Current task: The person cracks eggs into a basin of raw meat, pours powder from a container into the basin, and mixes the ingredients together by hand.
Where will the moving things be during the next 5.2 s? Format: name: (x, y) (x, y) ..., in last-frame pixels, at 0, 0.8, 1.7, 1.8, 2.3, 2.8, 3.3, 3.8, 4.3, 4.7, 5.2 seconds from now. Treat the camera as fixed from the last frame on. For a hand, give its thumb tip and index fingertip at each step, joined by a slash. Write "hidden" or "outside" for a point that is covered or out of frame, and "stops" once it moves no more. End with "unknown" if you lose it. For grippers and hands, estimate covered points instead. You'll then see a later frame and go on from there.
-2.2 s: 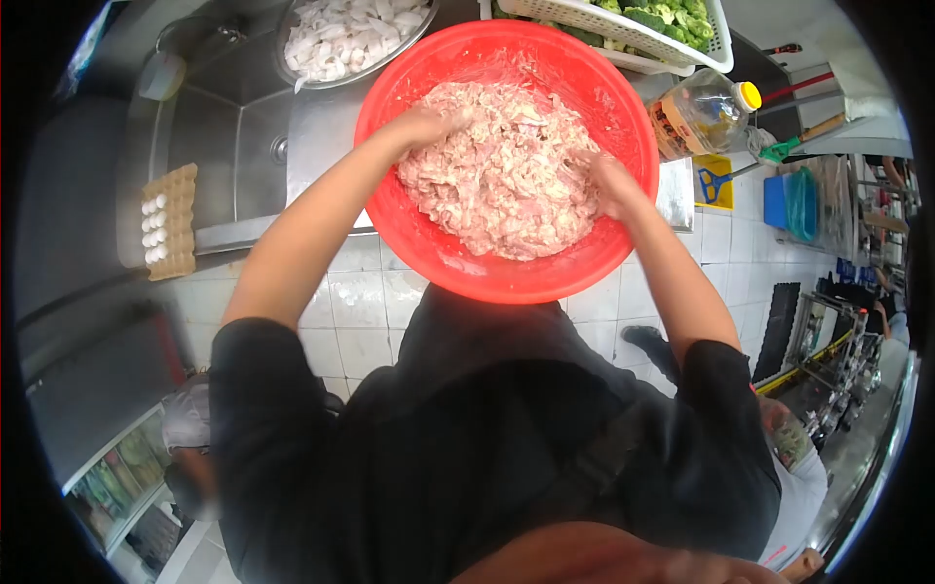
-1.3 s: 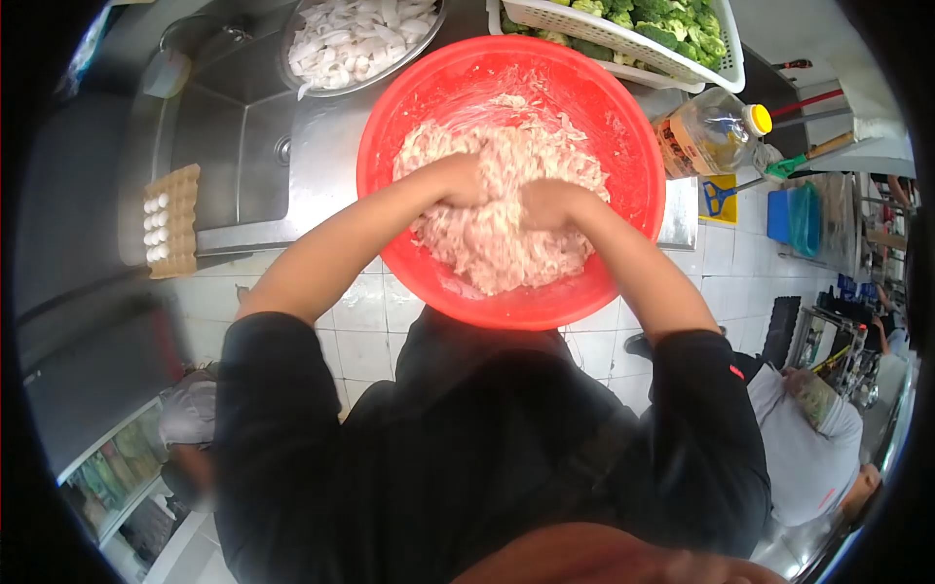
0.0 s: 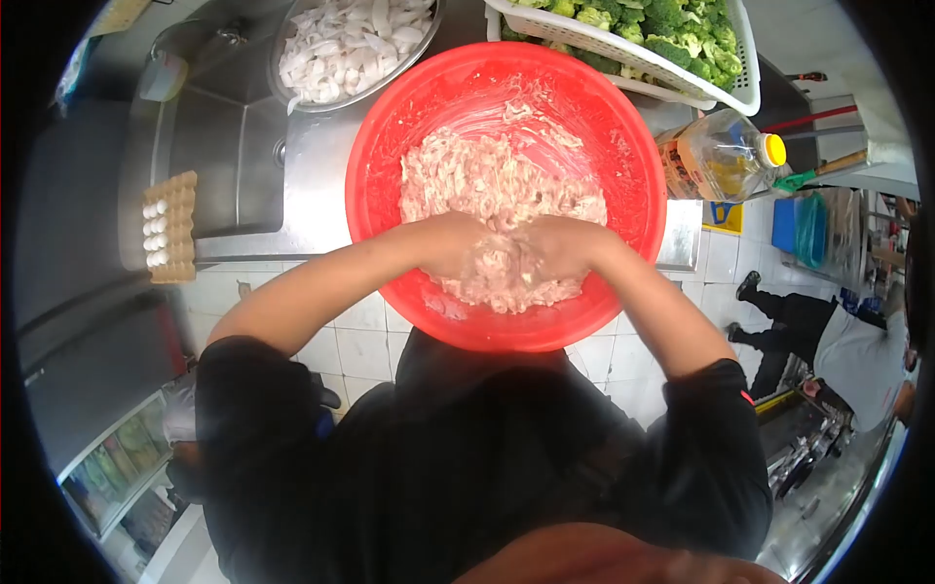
raw meat mixture: (503, 216) (504, 192) (511, 206) (508, 213) (507, 205) (515, 182) (513, 154) (516, 207) (504, 165) (504, 185) (514, 203)
left hand: (482, 271)/(502, 253) (497, 143)/(472, 100) (498, 222)/(513, 196) (490, 218)/(510, 187) (478, 215)/(471, 220) (486, 152)/(495, 136) (507, 161)/(490, 146) (505, 217)/(516, 168) (470, 181)/(456, 164) (490, 144)/(492, 138) (482, 204)/(472, 192)
right hand: (534, 280)/(503, 239) (554, 144)/(573, 126) (548, 231)/(546, 218) (548, 222)/(543, 203) (548, 276)/(558, 263) (580, 161)/(550, 143) (551, 151)/(545, 141) (542, 224)/(537, 198) (535, 193)/(547, 161) (534, 118)/(512, 120) (569, 212)/(571, 185)

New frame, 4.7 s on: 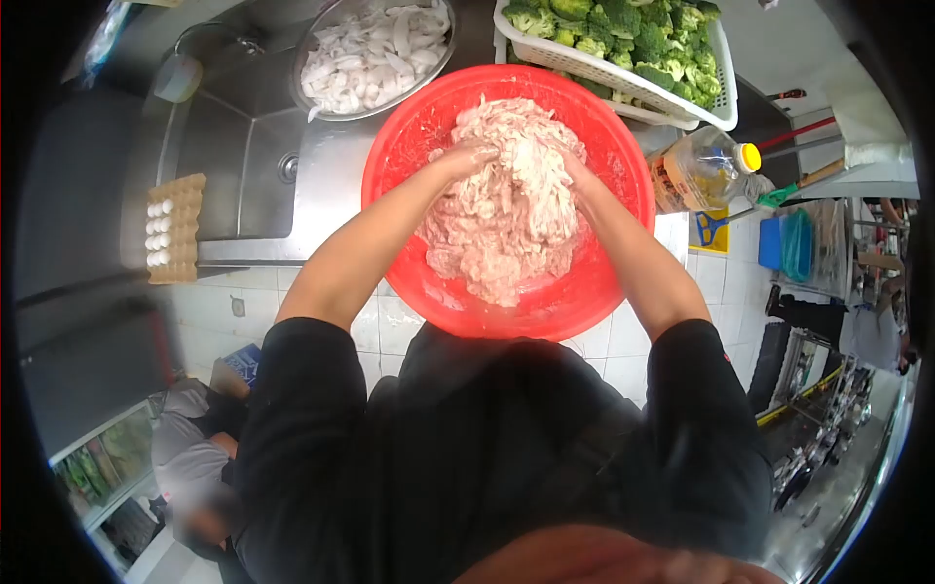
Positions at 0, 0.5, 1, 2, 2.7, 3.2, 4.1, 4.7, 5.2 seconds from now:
raw meat mixture: (507, 197) (518, 210) (513, 198) (510, 221) (523, 209) (510, 220) (510, 198) (508, 213) (508, 216)
left hand: (495, 160)/(496, 155) (489, 211)/(478, 202) (512, 123)/(512, 118) (475, 207)/(465, 168) (514, 163)/(523, 157) (509, 228)/(515, 213) (532, 132)/(540, 112) (485, 213)/(513, 197) (480, 201)/(470, 178)
right hand: (536, 135)/(516, 137) (569, 216)/(570, 193) (535, 146)/(529, 128) (562, 246)/(583, 192) (579, 171)/(566, 148) (540, 221)/(538, 209) (552, 133)/(540, 129) (524, 205)/(525, 187) (492, 281)/(496, 283)

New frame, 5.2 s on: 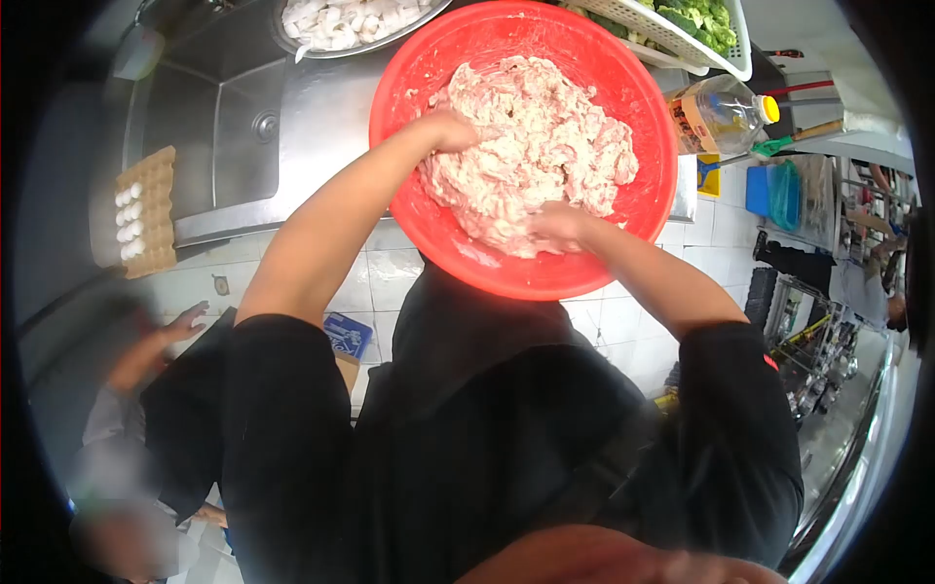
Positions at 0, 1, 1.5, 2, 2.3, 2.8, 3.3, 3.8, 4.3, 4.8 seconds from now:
raw meat mixture: (526, 153) (544, 124) (579, 153) (558, 141) (535, 124) (546, 117) (528, 146) (529, 139) (544, 128) (523, 154)
left hand: (498, 138)/(481, 115) (516, 126)/(508, 113) (539, 82)/(565, 87) (515, 165)/(545, 108) (507, 122)/(535, 78) (521, 63)/(532, 71) (504, 120)/(495, 123) (512, 112)/(503, 74) (530, 54)/(541, 88) (499, 116)/(505, 90)
right hand: (514, 223)/(513, 225) (577, 138)/(570, 140) (635, 123)/(607, 102) (578, 204)/(576, 144) (588, 134)/(563, 96) (597, 68)/(564, 71) (562, 160)/(551, 147) (558, 112)/(573, 69) (592, 90)/(570, 79) (568, 171)/(570, 135)

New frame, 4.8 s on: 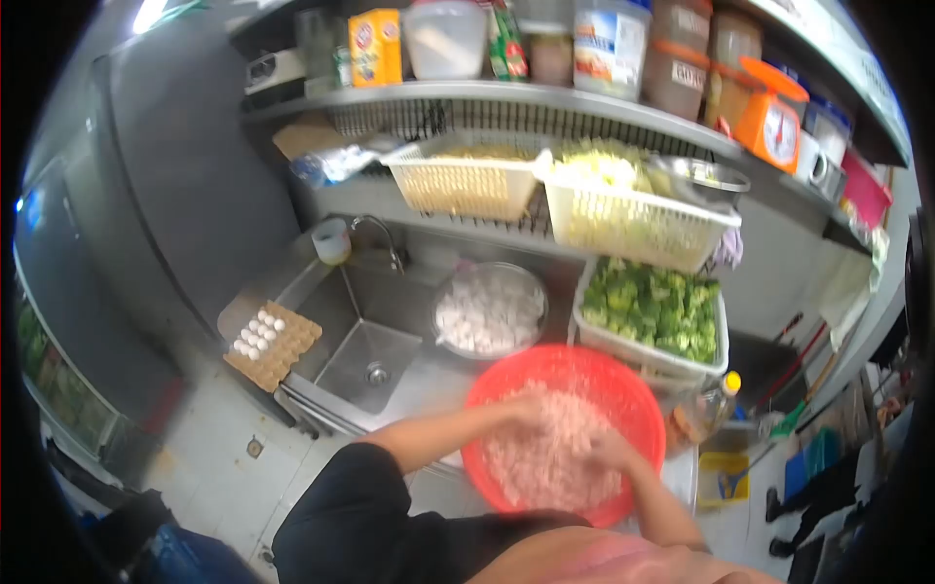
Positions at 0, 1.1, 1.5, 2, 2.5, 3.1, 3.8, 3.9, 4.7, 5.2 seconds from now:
left hand: (544, 425)/(553, 409) (529, 472)/(538, 462) (548, 453)/(555, 443) (583, 388)/(578, 385) (545, 472)/(571, 453) (540, 460)/(559, 442) (563, 393)/(558, 383) (560, 390)/(559, 382) (536, 457)/(534, 450) (533, 411)/(520, 411)
right hand: (577, 456)/(585, 437) (569, 483)/(564, 474) (576, 445)/(581, 426) (592, 397)/(596, 396) (590, 469)/(575, 457) (585, 474)/(590, 450) (590, 411)/(593, 399) (589, 406)/(588, 397) (584, 460)/(581, 458) (572, 403)/(571, 401)

